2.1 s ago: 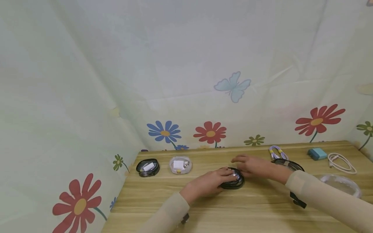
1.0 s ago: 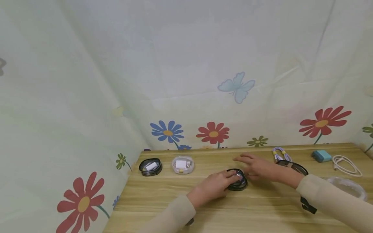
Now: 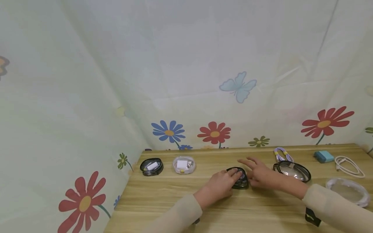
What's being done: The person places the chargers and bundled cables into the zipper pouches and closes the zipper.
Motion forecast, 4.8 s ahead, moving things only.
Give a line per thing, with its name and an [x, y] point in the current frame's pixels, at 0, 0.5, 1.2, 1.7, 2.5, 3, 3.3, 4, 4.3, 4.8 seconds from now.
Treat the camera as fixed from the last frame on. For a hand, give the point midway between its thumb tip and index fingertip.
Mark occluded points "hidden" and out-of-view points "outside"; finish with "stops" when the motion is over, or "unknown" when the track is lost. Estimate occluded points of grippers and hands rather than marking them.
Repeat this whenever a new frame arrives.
black zipper pouch with pink charger: [237, 179] [235, 177] [234, 176] [233, 180] [234, 179] [237, 182] [236, 180] [235, 174] [234, 173] [232, 169]
left hand: [232, 179] [233, 178] [237, 176] [230, 183] [231, 183] [230, 184] [232, 181] [233, 174] [233, 172] [231, 169]
right hand: [243, 179] [242, 173] [241, 176] [239, 171] [241, 182] [239, 172] [238, 171] [245, 176] [242, 177] [238, 172]

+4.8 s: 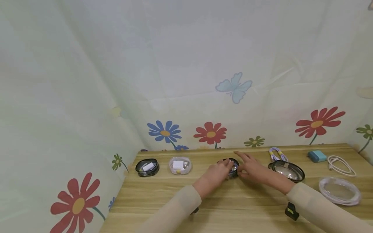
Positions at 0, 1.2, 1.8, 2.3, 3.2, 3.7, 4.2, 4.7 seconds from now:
black zipper pouch with pink charger: [228, 169] [219, 164] stops
left hand: [227, 169] [218, 164] [229, 166] [245, 172] [263, 179] [272, 180] [281, 186] [277, 186]
right hand: [234, 172] [227, 170] [242, 166] [263, 161] [285, 162] [290, 163] stops

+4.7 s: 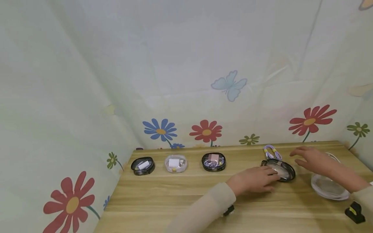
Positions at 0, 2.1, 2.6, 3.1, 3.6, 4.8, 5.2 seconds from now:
black zipper pouch with clear lid: [279, 170] [262, 169] [259, 169] [257, 170] [254, 170] stops
left hand: [272, 183] [266, 169] [261, 166] [259, 167] [253, 175] [256, 168] [259, 166]
right hand: [286, 158] [265, 150] unknown

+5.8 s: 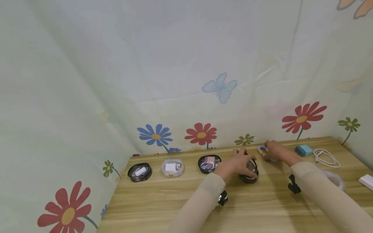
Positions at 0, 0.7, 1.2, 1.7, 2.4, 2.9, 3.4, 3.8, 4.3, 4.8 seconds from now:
bundled purple cable: [266, 153] [264, 152] [264, 153] [264, 157] [266, 168] [261, 167] [258, 169] [258, 172] stops
right hand: [260, 151] [257, 150] [256, 152] [254, 157] [255, 168] [254, 168] [251, 164] [253, 167] [250, 168] [249, 170]

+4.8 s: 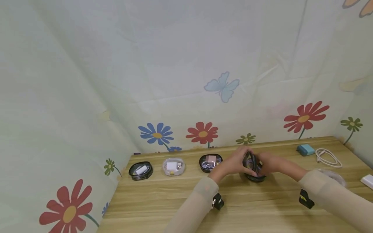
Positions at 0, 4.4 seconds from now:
teal charger: [305, 150] [272, 160]
right hand: [250, 169] [264, 159]

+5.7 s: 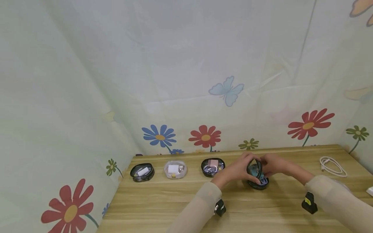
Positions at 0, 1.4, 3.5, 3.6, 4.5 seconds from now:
teal charger: [256, 170] [258, 173] [266, 174] stops
right hand: [253, 168] [264, 166] unknown

